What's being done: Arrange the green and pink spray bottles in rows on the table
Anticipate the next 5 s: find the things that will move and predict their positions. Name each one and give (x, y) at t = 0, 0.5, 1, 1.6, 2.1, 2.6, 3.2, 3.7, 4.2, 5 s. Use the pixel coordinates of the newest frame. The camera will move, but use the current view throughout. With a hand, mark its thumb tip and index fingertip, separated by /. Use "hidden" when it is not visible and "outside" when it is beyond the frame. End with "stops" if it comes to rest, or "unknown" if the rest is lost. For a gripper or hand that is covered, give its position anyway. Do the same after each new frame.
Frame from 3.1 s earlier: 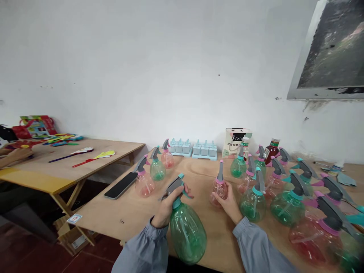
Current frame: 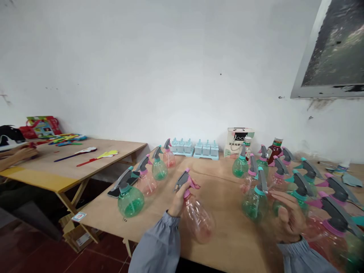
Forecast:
pink spray bottle: (197, 215) (196, 216) (192, 212) (182, 196) (184, 175) (181, 156) stops
green spray bottle with teal collar: (255, 202) (255, 202) (255, 202) (255, 201) (250, 201) (236, 199) (214, 189) (206, 198) (207, 200) (203, 198)
left hand: (193, 181)/(197, 182) (191, 180)/(194, 185) (188, 179)/(190, 182) (194, 181)/(188, 170) (191, 183)/(182, 171) (189, 158)/(180, 153) (217, 195)/(215, 174) (207, 184)/(207, 173) (203, 181)/(204, 178) (203, 180)/(202, 174)
right hand: (278, 206)/(272, 197) (262, 201)/(269, 190) (258, 201)/(265, 192) (253, 201)/(262, 191) (248, 202)/(255, 192) (234, 201)/(240, 189) (209, 197)/(216, 180) (218, 200)/(224, 181) unknown

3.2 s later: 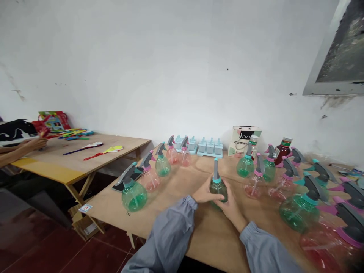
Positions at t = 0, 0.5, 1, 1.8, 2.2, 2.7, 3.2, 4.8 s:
green spray bottle with teal collar: (218, 188) (210, 197) (210, 199) (207, 197) (190, 183) (178, 168) stops
pink spray bottle: (254, 182) (254, 182) (254, 182) (256, 181) (257, 180) (240, 182) (224, 190) (204, 202)
green spray bottle with teal collar: (246, 164) (246, 164) (246, 164) (246, 164) (246, 164) (246, 164) (246, 164) (236, 184)
left hand: (222, 194)/(219, 173) (211, 183)/(211, 172) (207, 180)/(208, 177) (207, 179)/(206, 173) (196, 173)/(194, 166) (183, 160)/(175, 158) (213, 180)/(208, 163) (199, 176)/(198, 177)
right hand: (213, 196)/(220, 180) (222, 200)/(228, 180) unknown

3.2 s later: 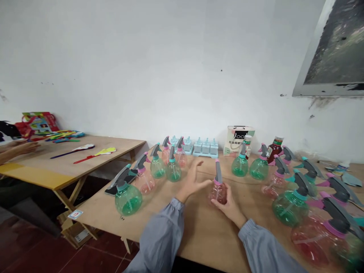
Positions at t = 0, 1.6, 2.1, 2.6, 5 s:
pink spray bottle: (218, 189) (199, 202) (200, 200) (200, 200) (163, 182)
green spray bottle with teal collar: (240, 164) (231, 183) (232, 184) (231, 183) (206, 210)
left hand: (209, 180)/(203, 163) (194, 176)/(194, 177) (194, 177)/(193, 177) (195, 175)/(193, 178) (204, 179)/(205, 177)
right hand: (212, 199)/(220, 181) (228, 185)/(237, 176) stops

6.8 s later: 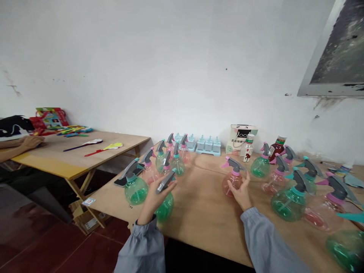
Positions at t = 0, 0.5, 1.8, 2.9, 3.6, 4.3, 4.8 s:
green spray bottle with teal collar: (164, 202) (162, 193) stops
pink spray bottle: (233, 180) (234, 180) (215, 190) (217, 185) (220, 178) (200, 151) (203, 152)
left hand: (177, 181)/(175, 180) (158, 184)/(144, 184) (204, 163)/(208, 168) (205, 163)/(207, 169) (224, 181)/(215, 168) (205, 153)/(198, 148) (221, 164)/(218, 163)
right hand: (227, 181)/(245, 170) (230, 180)/(241, 171) (244, 181)/(246, 173) (228, 187)/(227, 177) (218, 191)/(224, 173) unknown

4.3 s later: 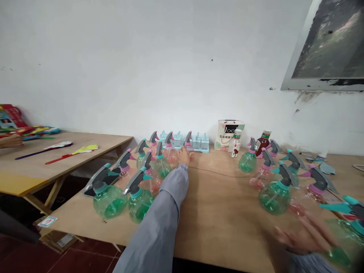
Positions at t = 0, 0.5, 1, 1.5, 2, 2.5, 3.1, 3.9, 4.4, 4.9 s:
green spray bottle with teal collar: (276, 194) (276, 194) (249, 204) (203, 188) (191, 189) (190, 187) (190, 187) (184, 175) (179, 161) (179, 161)
pink spray bottle: (262, 174) (262, 174) (262, 174) (262, 174) (262, 174) (262, 174) (262, 174) (265, 169) (215, 182) (200, 193)
left hand: (193, 151)/(186, 146) (209, 162)/(206, 161) (244, 205)/(230, 172) (209, 176)/(202, 163) (198, 169)/(196, 168) stops

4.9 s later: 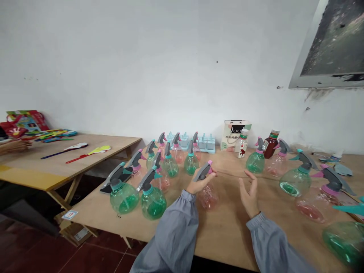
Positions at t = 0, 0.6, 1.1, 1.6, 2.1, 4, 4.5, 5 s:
pink spray bottle: (207, 192) (207, 190) (208, 190) (189, 176) (190, 179) stops
green spray bottle with pink collar: (256, 160) (256, 160) (256, 160) (255, 159) (241, 167) (214, 212) (210, 218) (182, 203)
green spray bottle with teal collar: (346, 237) (346, 237) (346, 237) (346, 237) (346, 237) (346, 237) (304, 226) (284, 220)
left hand: (217, 173)/(215, 173) (218, 174)/(215, 172) (217, 172)/(218, 176) (197, 168)/(185, 155) (202, 176)/(191, 168) (219, 182)/(225, 181) (223, 203)/(226, 188) (186, 187)/(175, 176)
right hand: (240, 178)/(245, 172) (238, 178)/(238, 175) (239, 177)/(239, 175) (251, 162)/(267, 161) (237, 171)/(250, 165) unknown

